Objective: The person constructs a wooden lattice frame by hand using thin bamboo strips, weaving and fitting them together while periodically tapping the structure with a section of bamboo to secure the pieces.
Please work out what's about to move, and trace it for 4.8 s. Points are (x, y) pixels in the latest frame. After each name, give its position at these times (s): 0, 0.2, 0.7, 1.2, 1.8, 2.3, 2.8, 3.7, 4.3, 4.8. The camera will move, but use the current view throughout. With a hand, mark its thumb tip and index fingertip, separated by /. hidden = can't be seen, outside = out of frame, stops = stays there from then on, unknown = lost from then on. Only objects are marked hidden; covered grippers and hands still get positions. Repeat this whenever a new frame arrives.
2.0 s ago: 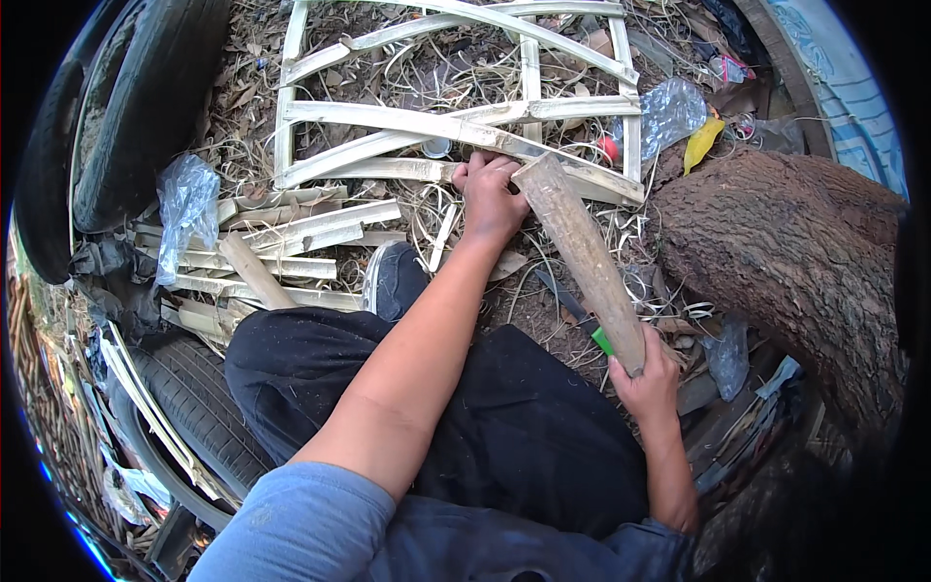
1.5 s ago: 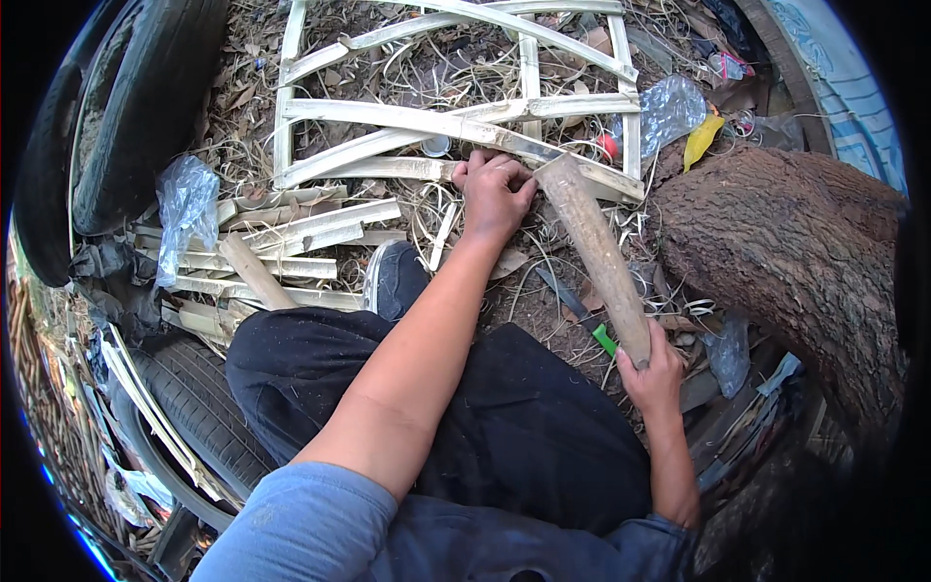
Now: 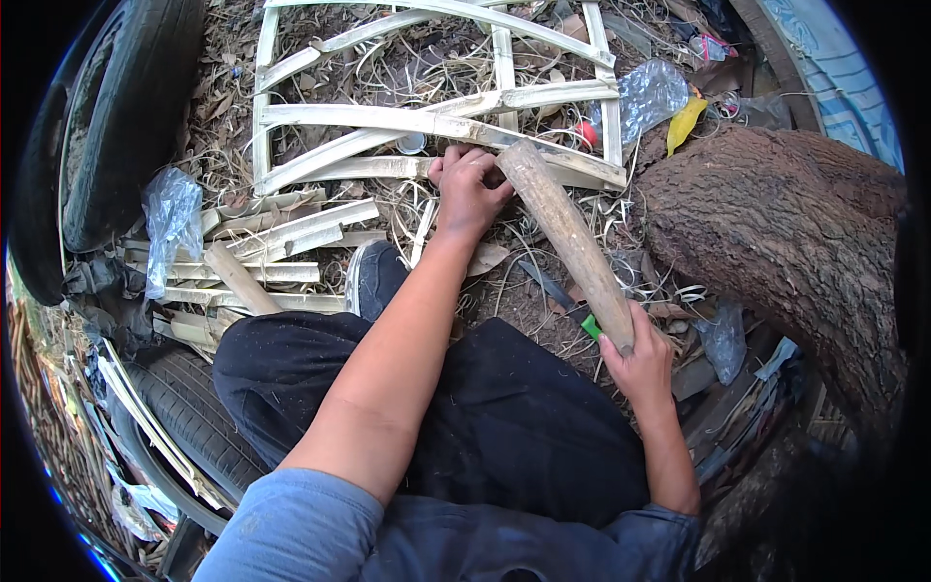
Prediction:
thick bamboo tube section: (575, 242) (578, 240) (582, 243) (583, 240) (585, 240) (584, 249) (574, 250) (611, 226) (606, 220) (583, 226)
thin bamboo strip with a dark patch: (448, 127) (448, 127) (448, 127) (448, 127) (448, 127) (448, 127) (448, 127) (456, 100) (470, 56) (492, 53)
left hand: (513, 182)/(501, 171) (513, 185)/(502, 179) (515, 182)/(503, 175) (514, 182)/(503, 174) (515, 183)/(506, 173) (517, 180)/(506, 173) (517, 174)/(508, 168) (457, 103)/(468, 113) (480, 81)/(482, 82) (514, 174)/(507, 152)
right hand: (607, 339)/(632, 299) (608, 339)/(634, 299) (610, 340)/(635, 300) (610, 340)/(634, 301) (607, 343)/(633, 303) (611, 342)/(634, 304) (606, 339)/(630, 303) (622, 328)/(650, 294) (616, 323)/(645, 289) (604, 323)/(629, 288)

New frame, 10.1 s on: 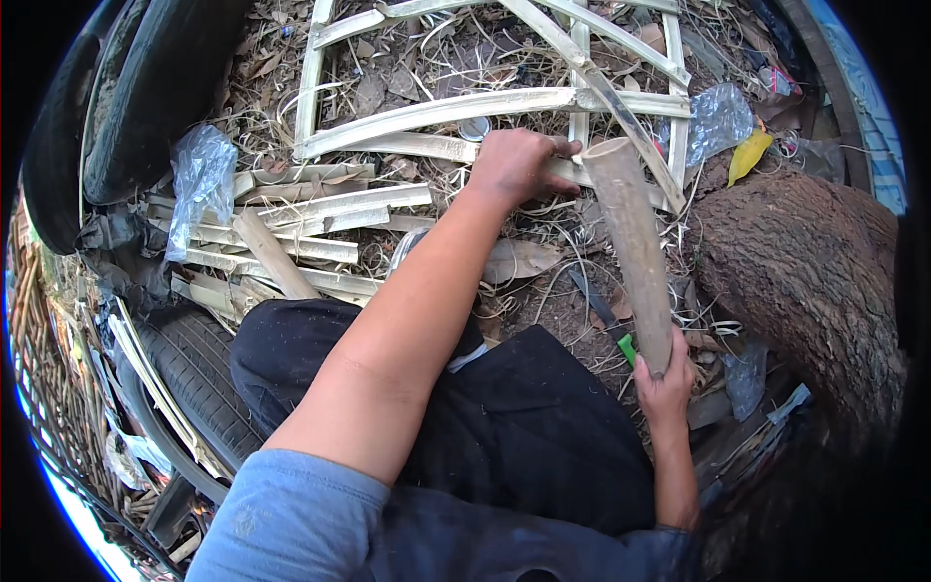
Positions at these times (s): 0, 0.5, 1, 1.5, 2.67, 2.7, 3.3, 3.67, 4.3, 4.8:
thick bamboo tube section: (639, 250) (658, 251) (629, 248) (663, 245) (637, 243) (653, 245) (628, 248) (696, 234) (696, 233) (722, 239)
right hand: (638, 359)/(668, 321) (641, 360)/(674, 323) (638, 359)/(671, 322) (640, 360)/(674, 324) (652, 353)/(691, 321) (652, 355)/(690, 322) (644, 355)/(678, 321) (642, 356)/(679, 321) (641, 358)/(677, 324) (651, 357)/(695, 325)

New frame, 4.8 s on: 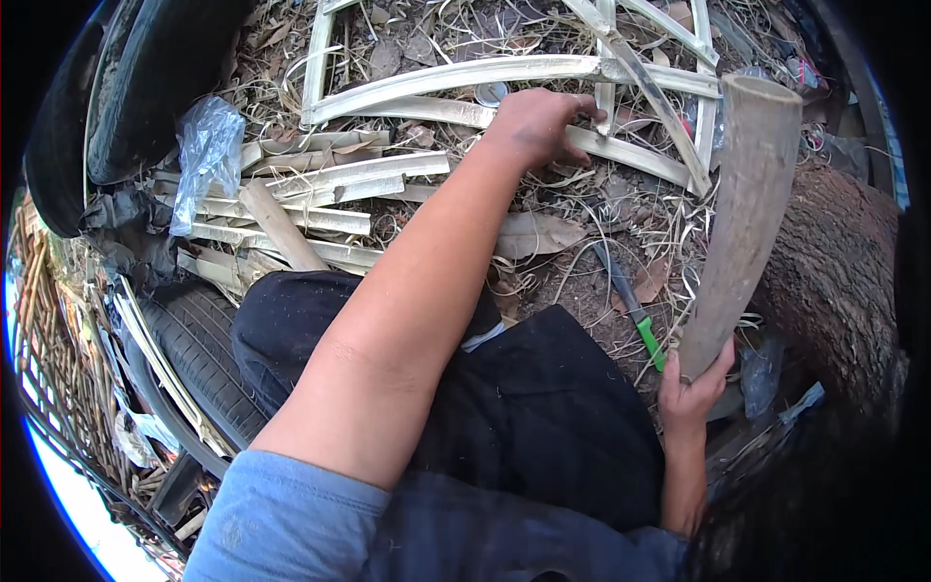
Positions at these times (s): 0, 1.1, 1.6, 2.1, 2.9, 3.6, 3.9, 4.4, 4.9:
thick bamboo tube section: (745, 227) (660, 227) (677, 226) (665, 226) (651, 234) (653, 225) (634, 232) (655, 233) (638, 231)
right hand: (669, 345)/(715, 314) (651, 335)/(686, 301) (661, 334)/(697, 302) (656, 334)/(690, 301) (644, 340)/(679, 305) (645, 335)/(681, 300) (638, 339)/(673, 302) (640, 344)/(675, 307) (632, 342)/(664, 305)

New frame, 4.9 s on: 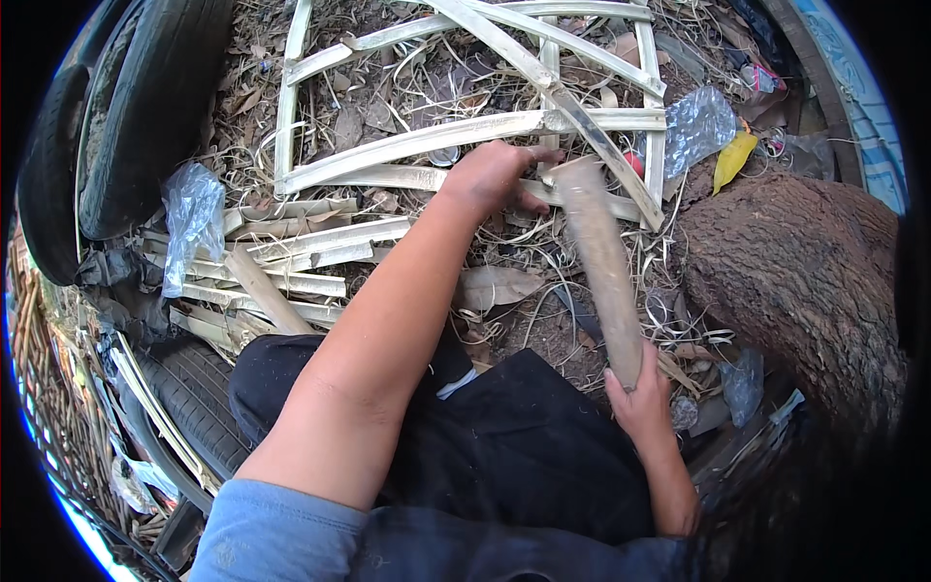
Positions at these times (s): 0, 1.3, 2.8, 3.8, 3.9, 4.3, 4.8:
thick bamboo tube section: (605, 268) (629, 259) (607, 262) (633, 259) (659, 259) (665, 251) (648, 258)
right hand: (607, 374)/(637, 336) (620, 372)/(651, 336) (619, 378)/(653, 343) (622, 359)/(654, 326) (624, 361)/(661, 330) (628, 366)/(667, 333) (622, 366)/(658, 332)

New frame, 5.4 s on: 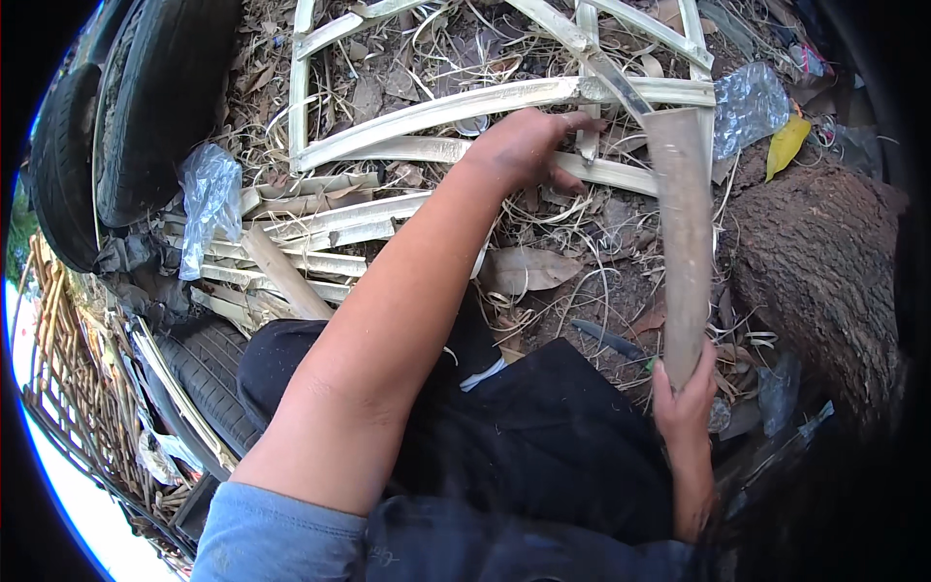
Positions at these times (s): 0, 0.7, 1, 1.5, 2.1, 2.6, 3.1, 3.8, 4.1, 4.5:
thick bamboo tube section: (687, 242) (636, 255) (652, 244) (707, 244) (632, 254) (682, 243) (720, 242) (743, 253) (662, 245) (664, 244)

